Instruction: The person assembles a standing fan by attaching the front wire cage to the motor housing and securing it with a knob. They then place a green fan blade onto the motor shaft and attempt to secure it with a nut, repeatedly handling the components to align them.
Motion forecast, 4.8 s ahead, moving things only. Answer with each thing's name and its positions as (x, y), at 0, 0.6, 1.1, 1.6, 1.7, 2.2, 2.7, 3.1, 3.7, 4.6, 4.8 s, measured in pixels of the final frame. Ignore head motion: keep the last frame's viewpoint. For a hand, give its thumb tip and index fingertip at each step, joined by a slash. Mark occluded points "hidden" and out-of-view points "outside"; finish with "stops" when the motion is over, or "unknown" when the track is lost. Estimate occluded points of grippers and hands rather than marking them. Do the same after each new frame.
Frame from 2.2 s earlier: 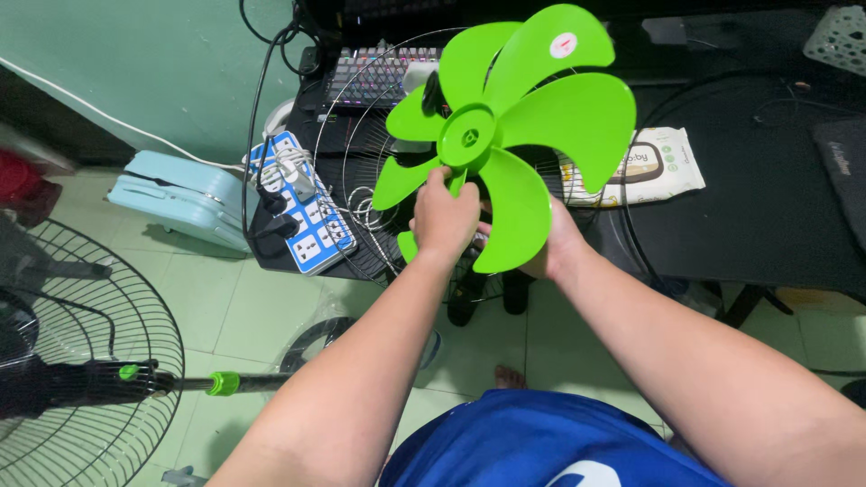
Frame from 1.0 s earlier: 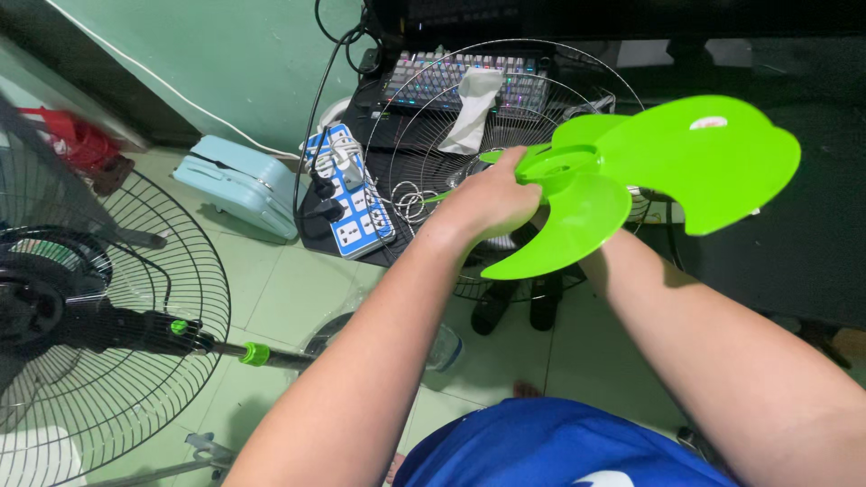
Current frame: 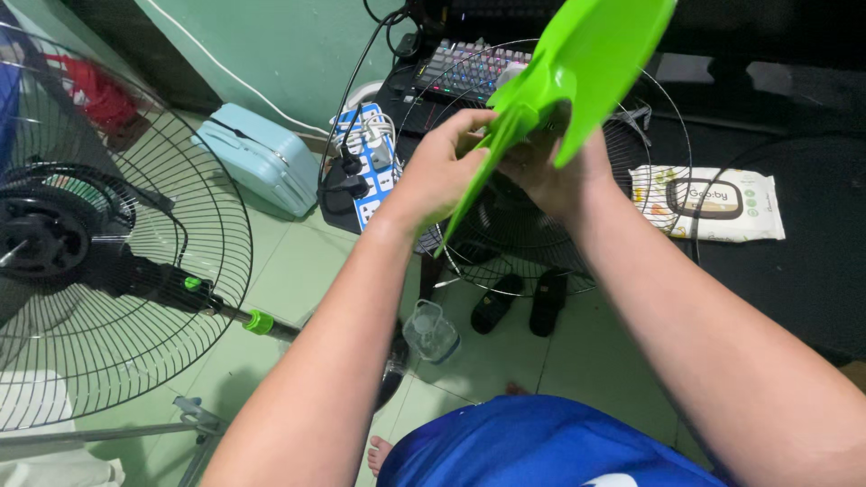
green plastic fan blade: (525, 115) (353, 96) (132, 146) outside outside outside outside outside outside outside outside
left hand: (494, 147)/(501, 119) (281, 131)/(314, 113) (4, 167)/(59, 141) outside outside outside outside outside outside outside outside
right hand: (566, 82)/(517, 92) (371, 77)/(400, 64) (135, 135)/(174, 138) outside/(2, 205) outside (10, 177)/(41, 173) outside/(16, 184) outside outside outside outside

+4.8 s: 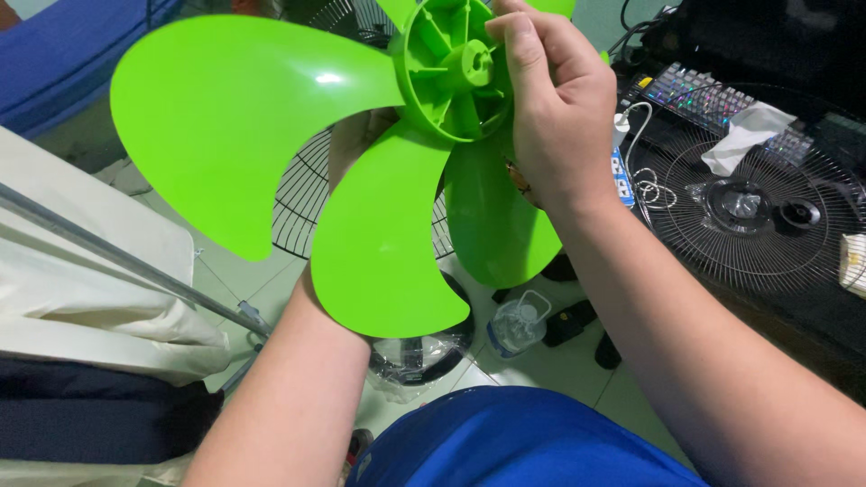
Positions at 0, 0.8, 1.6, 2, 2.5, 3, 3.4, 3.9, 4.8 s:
green plastic fan blade: (455, 68) (637, 63) (625, 55) (525, 57) (360, 18) (310, 42) (314, 49) (351, 143) (384, 89)
left hand: (420, 116)/(413, 74) (618, 35)/(628, 26) (540, 11)/(510, 44) (504, 66)/(464, 88) (346, 27)/(329, 67) (299, 53)/(281, 95) (304, 60)/(287, 96) (323, 160)/(302, 161) (384, 103)/(354, 128)
right hand: (516, 28)/(492, 27) (696, 28)/(645, 17) (659, 137)/(648, 78) (607, 53)/(529, 50) (560, 39)/(473, 54) (501, 39)/(442, 73) (552, 28)/(490, 46) (533, 96)/(495, 89) (501, 13)/(511, 8)

